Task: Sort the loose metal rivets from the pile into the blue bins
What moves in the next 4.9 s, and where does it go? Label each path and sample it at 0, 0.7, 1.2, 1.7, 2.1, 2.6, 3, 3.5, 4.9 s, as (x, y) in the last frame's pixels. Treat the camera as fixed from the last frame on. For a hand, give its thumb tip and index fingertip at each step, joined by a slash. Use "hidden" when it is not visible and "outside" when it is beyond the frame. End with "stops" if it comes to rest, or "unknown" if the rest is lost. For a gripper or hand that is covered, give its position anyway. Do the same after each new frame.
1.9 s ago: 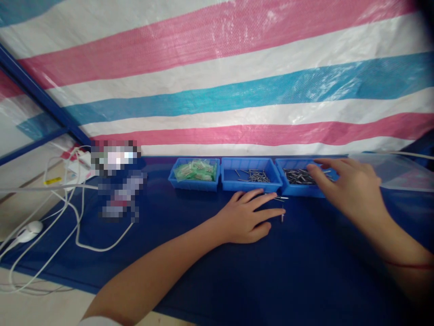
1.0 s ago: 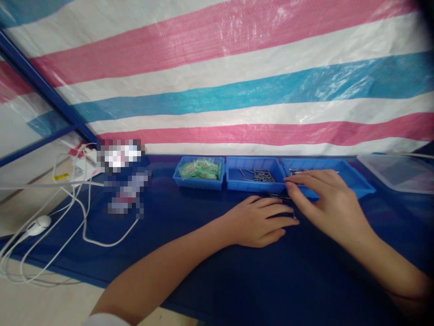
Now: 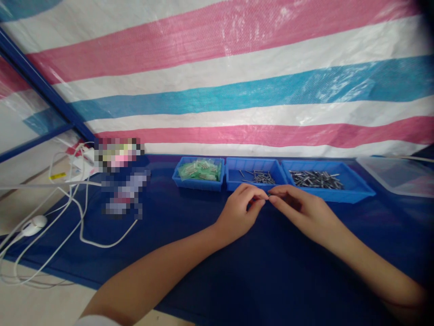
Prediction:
metal rivet: (268, 197) (269, 198) (299, 168) hidden hidden hidden hidden hidden hidden
metal rivet: (288, 198) (288, 198) (288, 198) (288, 198) (276, 197) (268, 206) (267, 203) (265, 198) hidden
metal rivet: hidden hidden (282, 200) (282, 200) hidden hidden hidden hidden (272, 207)
left hand: (265, 201)/(269, 201) (272, 204)/(268, 201) (265, 198)/(266, 190) (268, 204)/(273, 202) (266, 205)/(274, 204) (265, 210)/(266, 208) (262, 208)/(260, 208) (264, 205)/(265, 204) (268, 209)/(266, 210)
right hand: (272, 200)/(268, 196) (275, 203)/(271, 201) (308, 179)/(306, 182) (302, 184)/(302, 190) (282, 204)/(281, 202) (271, 209)/(269, 211) (268, 211)/(266, 208) (269, 201)/(266, 198) (315, 174)/(315, 174)

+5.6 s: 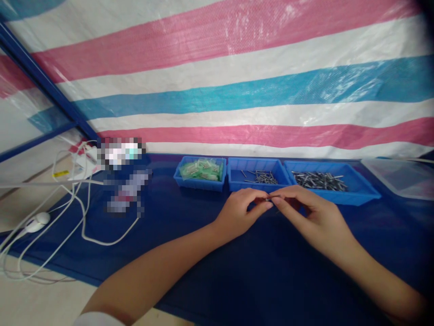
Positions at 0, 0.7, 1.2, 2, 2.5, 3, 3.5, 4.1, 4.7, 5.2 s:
metal rivet: (284, 212) (284, 212) (284, 212) (273, 206) (266, 202) (262, 197) (283, 184) hidden hidden hidden
left hand: (272, 205)/(271, 201) (277, 228)/(276, 218) (277, 228)/(287, 224) (267, 217)/(268, 216) (268, 202)/(266, 200) (261, 195)/(262, 194) (269, 206)/(270, 197) (270, 220)/(269, 220) stops
right hand: (276, 201)/(271, 198) (322, 175)/(325, 173) (284, 196)/(282, 195) (275, 214)/(271, 214) (267, 206)/(262, 204) (265, 203)/(263, 203) (296, 189)/(295, 191) (281, 210)/(286, 223) (261, 300)/(289, 325) unknown

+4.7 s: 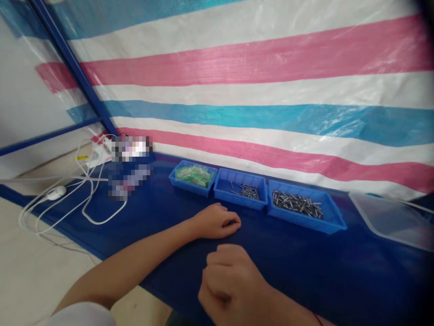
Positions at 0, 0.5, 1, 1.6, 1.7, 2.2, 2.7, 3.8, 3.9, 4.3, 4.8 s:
small blue plastic bin: (193, 179) (193, 179) (193, 179) (188, 193) (187, 207) (213, 232) (253, 234) (275, 251) (261, 234) (178, 175) (192, 177)
bunch of green plastic packets: (194, 176) (194, 176) (194, 176) (191, 189) (189, 204) (208, 229) (228, 220) (222, 238) stops
left hand: (238, 227)/(238, 227) (237, 229)/(237, 228) (221, 221)/(220, 221) (185, 210)/(186, 206) (184, 228)/(184, 221) (189, 259)/(201, 210) (223, 243)/(220, 201) outside/(244, 287) (209, 285)/(220, 265) (166, 191)/(174, 186) (180, 185)/(188, 184)

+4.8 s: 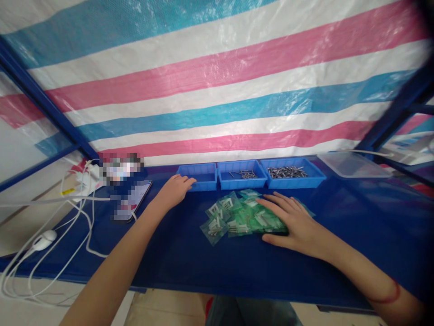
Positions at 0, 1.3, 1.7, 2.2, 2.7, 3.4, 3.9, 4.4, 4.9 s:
small blue plastic bin: (241, 175) (237, 175) (239, 174) (244, 184) (255, 207) (232, 203) (254, 197) (243, 153) (232, 166)
bunch of green plastic packets: (245, 216) (254, 215) (252, 223) stops
small batch of metal rivets: (247, 174) (244, 175) (248, 172) (252, 185) (259, 205) (250, 207) (245, 208) stops
left hand: (190, 187)/(197, 184) (254, 233)/(248, 205) (252, 234)/(248, 207) (242, 210)/(240, 199) (245, 216)/(244, 196) (243, 223)/(247, 215) (248, 225)/(253, 215) (249, 220)/(249, 203) (210, 189)/(213, 179)
right hand: (266, 236)/(257, 201) (256, 183)/(250, 171) (260, 183)/(255, 180) unknown

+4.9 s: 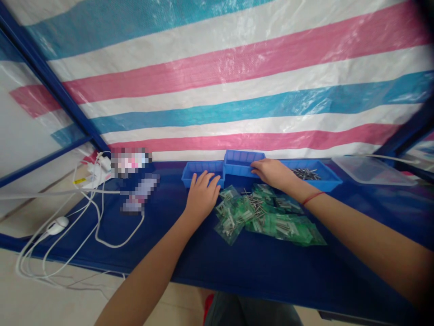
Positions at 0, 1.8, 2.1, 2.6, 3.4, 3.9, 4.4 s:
small blue plastic bin: (244, 164) (231, 173) stops
small blue plastic bin: (310, 175) hidden (295, 173) (251, 191) (243, 194) (240, 192) (239, 191)
large batch of metal rivets: (305, 174) hidden (293, 175) (251, 190) (241, 197) stops
left hand: (219, 186)/(222, 176) (249, 217)/(247, 194) (251, 220)/(233, 180) (249, 224)/(227, 177) (246, 213)/(232, 181) (242, 207)/(237, 183) (242, 208)/(241, 195)

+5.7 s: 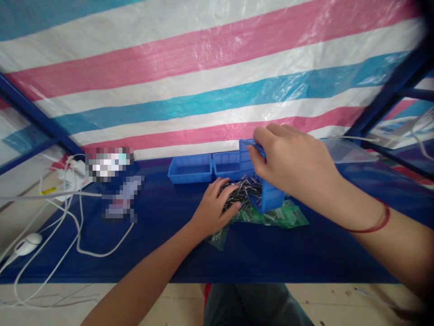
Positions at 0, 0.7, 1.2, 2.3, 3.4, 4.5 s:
small blue plastic bin: (262, 177) (285, 178) (292, 177) (297, 156) (291, 147) (291, 147)
metal rivet: hidden hidden (272, 248) (257, 269) (222, 188) hidden
left hand: (240, 206)/(240, 187) (243, 206)/(244, 189) (243, 205)/(242, 187) (253, 279)/(261, 273) (220, 190)/(222, 190) (222, 194)/(223, 194)
right hand: (257, 146)/(258, 146) (278, 152)/(280, 156) (284, 155)/(288, 159) (324, 145)/(328, 142) (276, 175)/(266, 175) (272, 172)/(267, 175)

